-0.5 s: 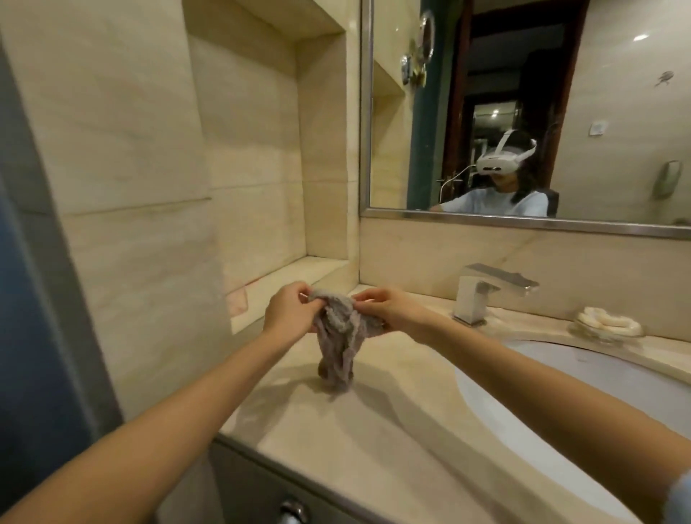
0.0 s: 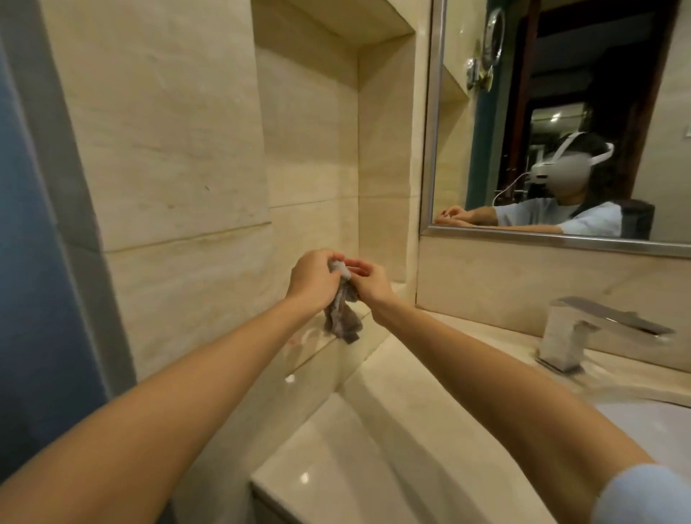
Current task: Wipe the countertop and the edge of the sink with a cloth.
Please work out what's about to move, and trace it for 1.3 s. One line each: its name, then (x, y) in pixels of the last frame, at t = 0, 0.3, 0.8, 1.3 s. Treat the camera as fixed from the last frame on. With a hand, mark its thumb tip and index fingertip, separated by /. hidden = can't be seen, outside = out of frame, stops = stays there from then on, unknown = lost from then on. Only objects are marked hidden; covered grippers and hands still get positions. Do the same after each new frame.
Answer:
gray crumpled cloth: (342, 307) (345, 322) (339, 317) (284, 314)
left hand: (337, 267)/(341, 256) (341, 295)/(343, 293) (327, 297)/(323, 279) (318, 319)/(314, 297)
right hand: (344, 275)/(339, 268) (347, 306)/(339, 293) (331, 312)/(331, 305) (328, 319)/(316, 304)

